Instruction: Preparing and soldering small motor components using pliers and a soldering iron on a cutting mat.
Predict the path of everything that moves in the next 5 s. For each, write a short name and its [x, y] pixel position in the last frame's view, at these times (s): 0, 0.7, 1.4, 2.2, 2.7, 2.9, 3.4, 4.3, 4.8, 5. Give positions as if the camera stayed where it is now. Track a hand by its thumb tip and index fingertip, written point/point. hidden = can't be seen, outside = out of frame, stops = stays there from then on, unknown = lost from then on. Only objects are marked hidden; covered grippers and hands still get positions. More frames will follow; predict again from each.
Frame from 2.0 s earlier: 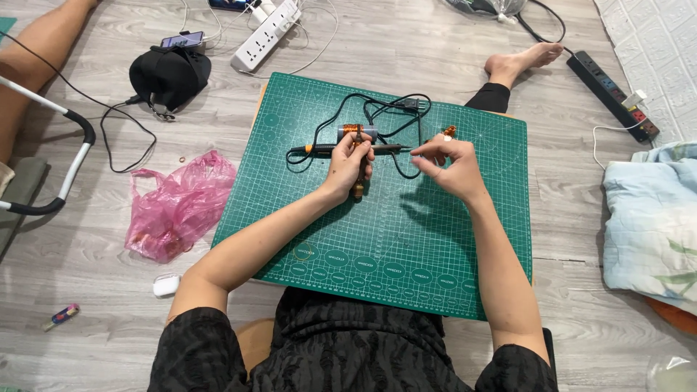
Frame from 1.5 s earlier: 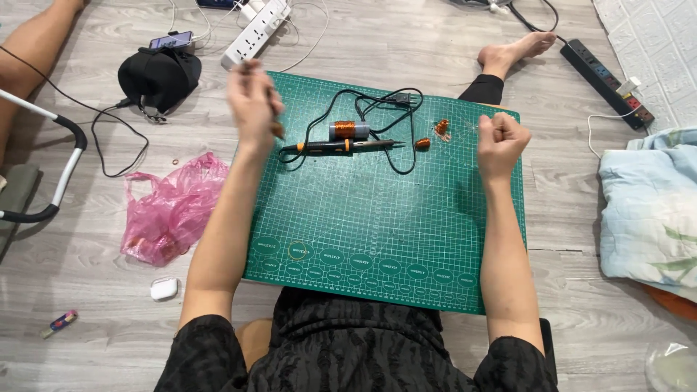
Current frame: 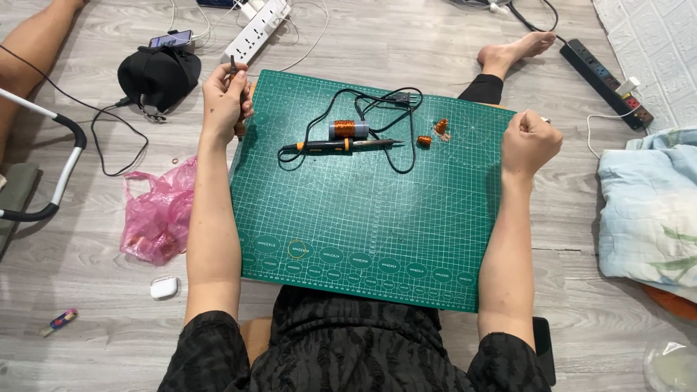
dark-handled screwdriver wound with copper wire: [239, 103] [334, 152] [365, 157] [387, 189] [388, 191] [386, 187] [384, 179] [403, 195] [397, 189] [389, 178]
left hand: [244, 73]/[246, 69] [352, 131]/[358, 123] [373, 155]/[380, 151] [382, 200]/[391, 184] [383, 202]/[394, 184] [385, 200]/[390, 171] [385, 187]/[383, 173] [400, 198]/[407, 190] [399, 200]/[400, 171] [395, 186]/[398, 167]
right hand: [526, 115]/[522, 139] [508, 111]/[526, 101] [384, 171]/[377, 174] [399, 170]/[395, 166] [399, 166]/[399, 165] [398, 163]/[399, 165] [404, 173]/[398, 174] [410, 172]/[413, 169] [407, 172]/[409, 172] [409, 173]/[406, 173]

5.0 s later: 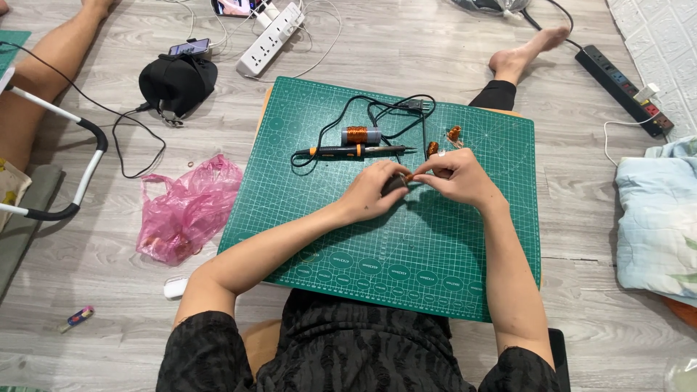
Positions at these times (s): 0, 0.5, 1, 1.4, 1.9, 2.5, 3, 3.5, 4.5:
dark-handled screwdriver wound with copper wire: [399, 182] [406, 180] [409, 191] [407, 191] [394, 162] [409, 193] [410, 201] [411, 205] [385, 161]
left hand: [405, 190]/[408, 172] [406, 186]/[416, 175] [410, 201]/[414, 170] [408, 204]/[413, 184] [395, 167]/[397, 156] [408, 198]/[416, 189] [412, 212]/[416, 179] [414, 216]/[419, 202] [392, 164]/[389, 151]
right hand: [419, 178]/[415, 177] [432, 174]/[421, 169] [422, 157]/[423, 158] [418, 160]/[426, 161] [426, 165]/[423, 166] [420, 171]/[414, 164] [412, 164]/[410, 141] [438, 144]/[421, 144] [421, 158]/[410, 148]

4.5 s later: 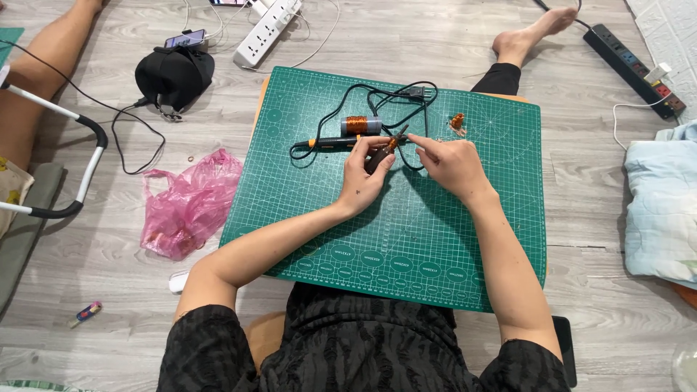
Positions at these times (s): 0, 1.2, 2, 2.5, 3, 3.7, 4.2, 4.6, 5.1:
dark-handled screwdriver wound with copper wire: [386, 150] [415, 206] [404, 168] [397, 159] [395, 155] [396, 156] [396, 158] [404, 163] [408, 177]
left hand: [392, 153]/[389, 140] [418, 221]/[425, 191] [408, 176]/[409, 165] [400, 162]/[402, 154] [398, 160]/[399, 150] [398, 160]/[402, 148] [398, 161]/[401, 151] [402, 165]/[408, 155] [406, 171]/[417, 168]
right hand: [423, 146]/[411, 136] [422, 149]/[402, 142] [437, 136]/[424, 131] [424, 147]/[414, 142] [420, 156]/[412, 158] [425, 157]/[412, 161] [425, 160]/[413, 161] [426, 160]/[419, 164] [422, 157]/[419, 158]

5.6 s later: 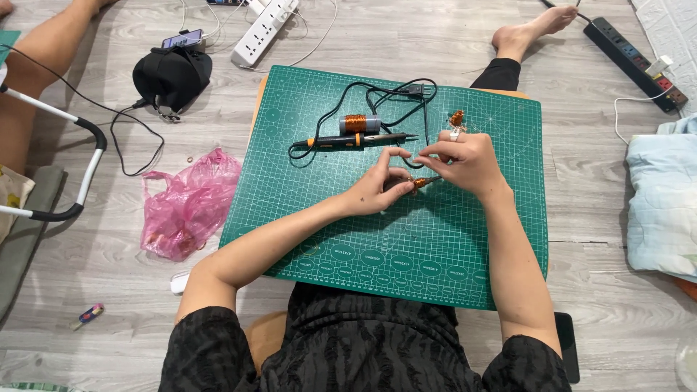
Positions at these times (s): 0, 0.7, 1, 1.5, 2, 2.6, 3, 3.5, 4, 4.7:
dark-handled screwdriver wound with copper wire: [412, 184] [400, 160] [397, 157] [396, 155] [403, 163] [408, 175] [409, 178] [410, 183] [408, 177] [402, 165]
left hand: [409, 183]/[409, 158] [401, 160]/[405, 154] [399, 157]/[403, 150] [396, 156]/[399, 149] [402, 160]/[406, 155] [411, 177]/[412, 168] [411, 182]/[413, 173] [412, 189]/[415, 160] [412, 183]/[413, 172] [403, 166]/[406, 159]
right hand: [417, 155]/[423, 157] [418, 147]/[420, 153] [422, 147]/[416, 147] [422, 154]/[412, 157] [433, 163]/[418, 166] [435, 168]/[414, 163] [422, 169]/[413, 167] [420, 155]/[427, 157] [418, 151]/[434, 156] [422, 163]/[424, 167]

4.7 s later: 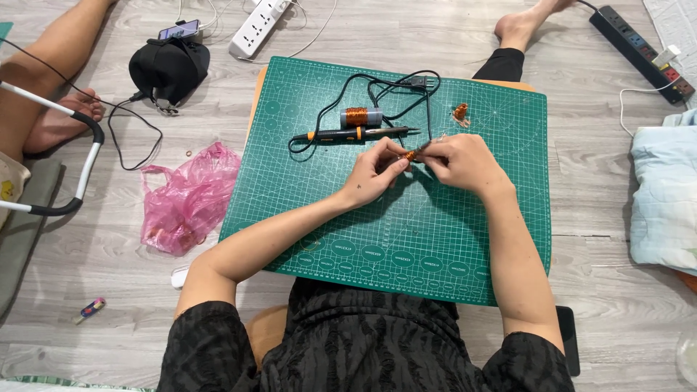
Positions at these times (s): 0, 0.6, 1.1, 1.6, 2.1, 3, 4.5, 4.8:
dark-handled screwdriver wound with copper wire: [403, 159] [411, 186] [411, 179] [410, 176] [409, 174] [392, 152] [404, 165] [406, 171]
left hand: [404, 160]/[407, 153] [416, 193]/[420, 179] [415, 187]/[414, 162] [415, 182]/[412, 171] [414, 180]/[413, 169] [397, 154]/[396, 148] [407, 167]/[409, 159] [410, 172]/[412, 164]
right hand: [424, 157]/[425, 161] [418, 158]/[430, 158] [417, 148]/[438, 153] [414, 151]/[437, 155] [416, 148]/[436, 155] [424, 144]/[427, 152] [431, 162]/[418, 166] [426, 159]/[417, 154]

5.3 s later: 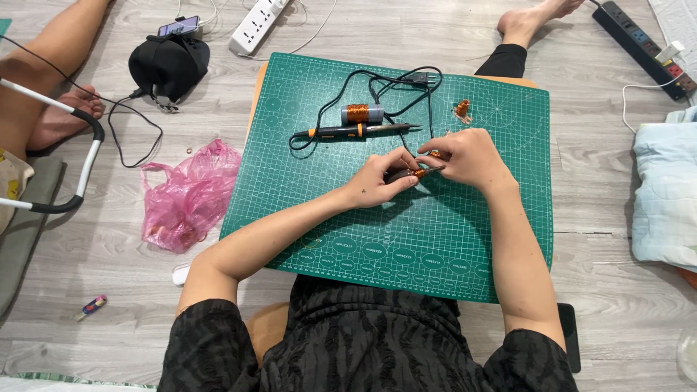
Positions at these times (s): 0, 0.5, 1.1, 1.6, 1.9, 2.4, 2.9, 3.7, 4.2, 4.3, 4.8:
dark-handled screwdriver wound with copper wire: [411, 173] [411, 179] [411, 176] [410, 171] [407, 168] [403, 160] [390, 145] [410, 174] [411, 175] [411, 174] [400, 155]
left hand: [415, 177]/[416, 170] [415, 184]/[417, 177] [414, 182]/[416, 171] [413, 176]/[415, 167] [412, 173]/[412, 164] [408, 163]/[405, 156] [395, 145]/[393, 139] [415, 179]/[415, 168] [416, 183]/[419, 168] [417, 182]/[418, 168] [408, 161]/[404, 153]
right hand: [424, 156]/[426, 152] [417, 149]/[427, 148] [416, 151]/[441, 150] [417, 145]/[438, 148] [420, 142]/[436, 150] [423, 139]/[433, 147] [416, 150]/[416, 153] [425, 135]/[435, 137] [419, 141]/[438, 148] stops

